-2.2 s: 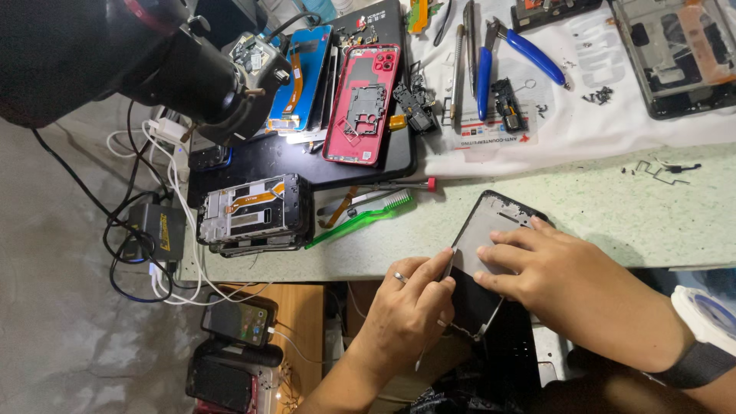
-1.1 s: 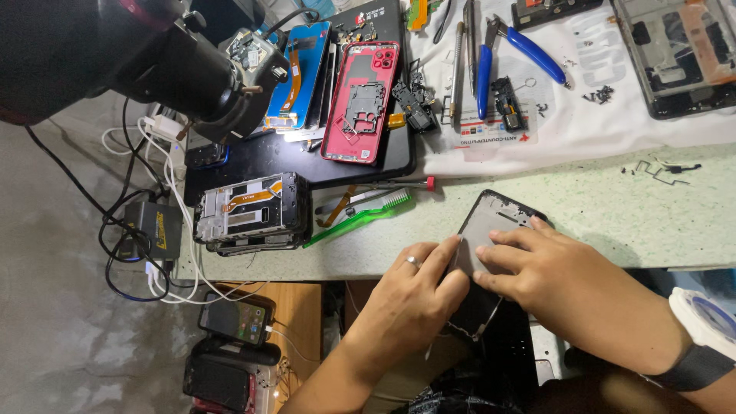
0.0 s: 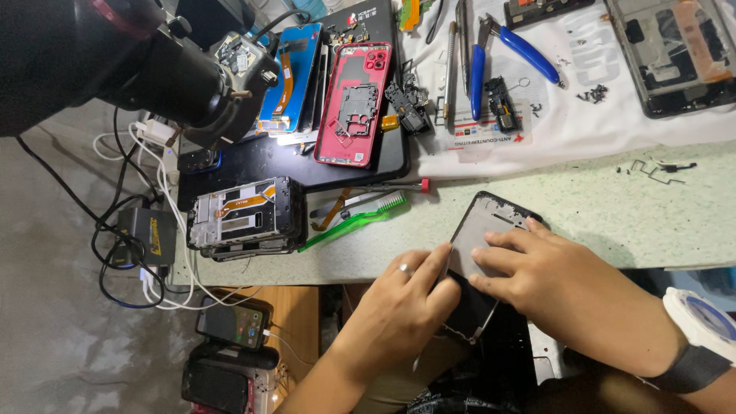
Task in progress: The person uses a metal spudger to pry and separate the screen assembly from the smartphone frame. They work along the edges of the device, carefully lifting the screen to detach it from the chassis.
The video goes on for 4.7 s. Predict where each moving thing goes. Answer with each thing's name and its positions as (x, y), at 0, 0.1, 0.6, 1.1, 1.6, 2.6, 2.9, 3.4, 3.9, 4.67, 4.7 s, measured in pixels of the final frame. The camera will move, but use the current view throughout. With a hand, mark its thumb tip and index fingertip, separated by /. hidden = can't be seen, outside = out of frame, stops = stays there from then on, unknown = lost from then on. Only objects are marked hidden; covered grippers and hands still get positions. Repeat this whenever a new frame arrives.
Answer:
metal spudger: (434, 308) (445, 283) (446, 278) (454, 270) (444, 275) (450, 266) (444, 250) (442, 248) (441, 245) stops
left hand: (444, 303)/(441, 291) (458, 277)/(456, 263) (460, 271)/(458, 256) (468, 262)/(468, 246) (458, 262)/(461, 244) (459, 262)/(464, 243) (462, 242)/(457, 234) (464, 257)/(471, 236) (462, 230)/(450, 233) (464, 232)/(457, 227) (463, 232)/(457, 226)
right hand: (514, 295)/(477, 274) (513, 295)/(482, 281) (498, 295)/(483, 284) (498, 295)/(473, 277) (515, 305)/(479, 292) (515, 306)/(486, 296) (519, 305)/(491, 298) (507, 304)/(485, 294) (521, 304)/(499, 298) (518, 303)/(492, 295) (518, 303)/(492, 295)

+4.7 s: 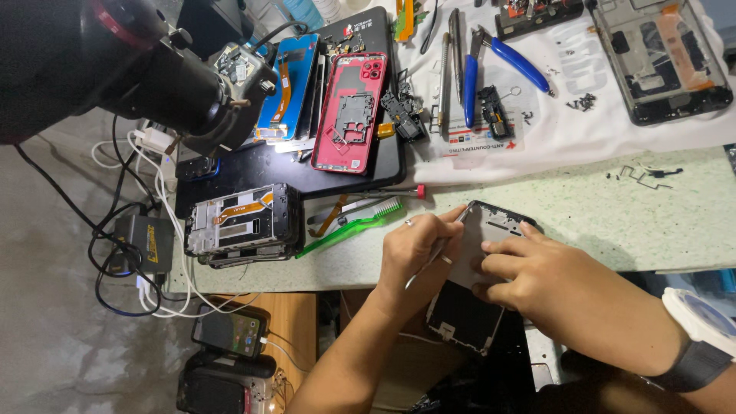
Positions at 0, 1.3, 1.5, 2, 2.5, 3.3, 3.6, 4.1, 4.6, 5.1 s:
metal spudger: (437, 246) hidden hidden (446, 270) (439, 275) (427, 282) (439, 284) (443, 288) stops
left hand: (459, 236)/(453, 231) (463, 265)/(455, 259) (461, 266)/(458, 259) (462, 256)/(464, 243) (460, 266)/(458, 252) (447, 246)/(435, 232) (457, 246)/(440, 252) (455, 247)/(445, 250) stops
right hand: (514, 306)/(489, 299) (508, 305)/(480, 296) (514, 304)/(483, 296) (510, 304)/(476, 296) (515, 303)/(494, 298) (515, 294)/(507, 286) (493, 218)/(493, 208) (483, 206)/(476, 202) (484, 210)/(482, 209) (482, 213)/(483, 211)

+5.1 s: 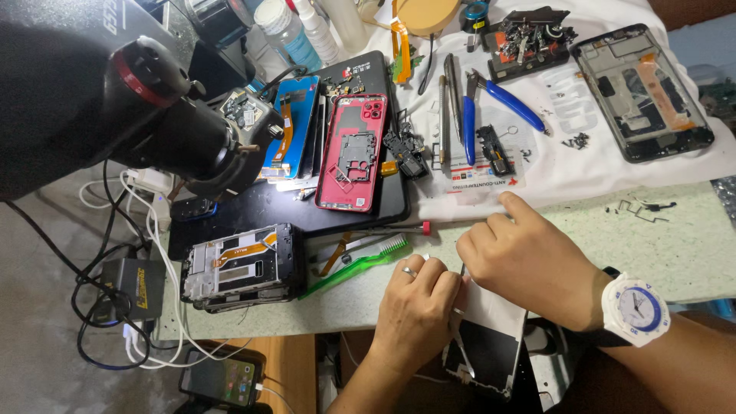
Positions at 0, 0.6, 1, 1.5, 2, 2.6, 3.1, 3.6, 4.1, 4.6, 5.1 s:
right hand: (486, 251)/(487, 249) (485, 251)/(489, 252) (484, 250)/(486, 250) (486, 249)/(488, 249) (486, 249)/(489, 251) (475, 248)/(486, 251) (475, 245)/(487, 252) (481, 244)/(480, 238) (507, 217)/(497, 204) (480, 252)/(482, 253) (474, 262)/(478, 259)

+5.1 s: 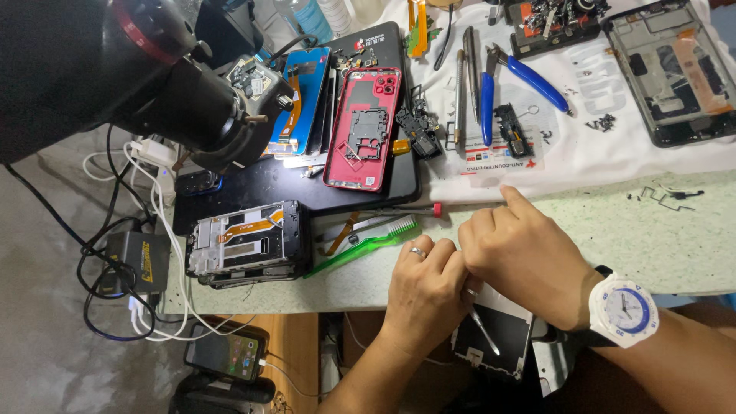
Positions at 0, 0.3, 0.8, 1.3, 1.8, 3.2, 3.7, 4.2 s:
left hand: (473, 273)/(460, 273) (471, 272)/(459, 274) (474, 266)/(460, 273) (472, 261)/(458, 272) (470, 257)/(456, 270) (474, 259)/(457, 270) stops
right hand: (486, 244)/(490, 241) (488, 238)/(489, 236) (490, 234)/(494, 234) (493, 228)/(496, 230) (509, 205)/(512, 194) (485, 234)/(488, 219) (495, 222)/(497, 224) (487, 234)/(495, 236)

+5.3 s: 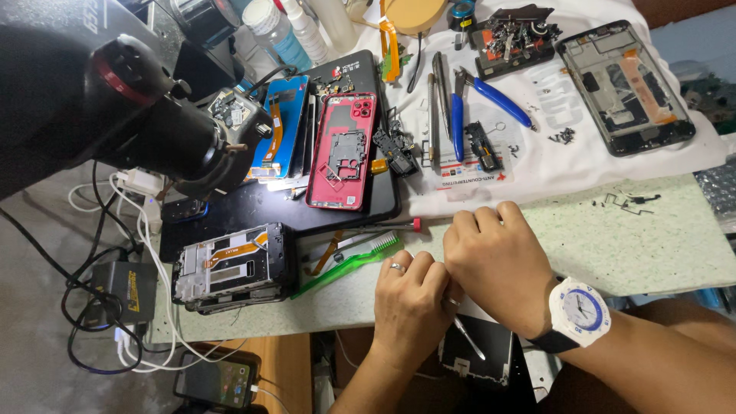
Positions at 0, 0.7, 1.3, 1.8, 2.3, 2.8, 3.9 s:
left hand: (458, 279)/(441, 285) (452, 272)/(439, 284) (451, 270)/(439, 285) (452, 269)/(439, 285) (452, 272)/(437, 285) (456, 274)/(438, 287) (454, 305)/(454, 278)
right hand: (468, 249)/(473, 251) (469, 253)/(470, 247) (480, 210)/(480, 208) (621, 198)/(628, 192) (604, 192)/(620, 177) (486, 286)/(458, 239) (494, 315)/(474, 265)

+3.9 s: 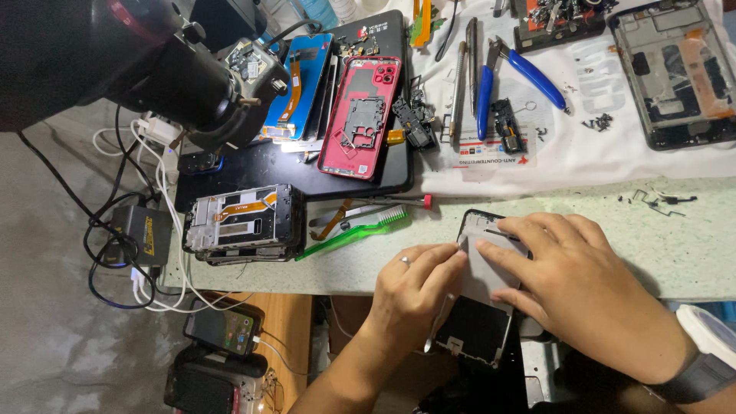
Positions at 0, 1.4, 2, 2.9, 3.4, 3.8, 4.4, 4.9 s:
metal spudger: (444, 301) (446, 283) (442, 306) (447, 307) (454, 294) (455, 289) (456, 285) (415, 274)
left hand: (457, 281)/(461, 254) (461, 257)/(464, 234) (454, 276)/(454, 260) (458, 280)/(456, 264) (459, 271)/(459, 251) (461, 264)/(460, 252) (463, 260)/(459, 249) (429, 267)/(440, 241)
right hand: (498, 296)/(484, 243) (500, 295)/(486, 245) (498, 296)/(481, 245) (498, 296)/(484, 247) (500, 295)/(485, 244) (499, 293)/(483, 246) (498, 292)/(483, 245) (493, 322)/(483, 245)

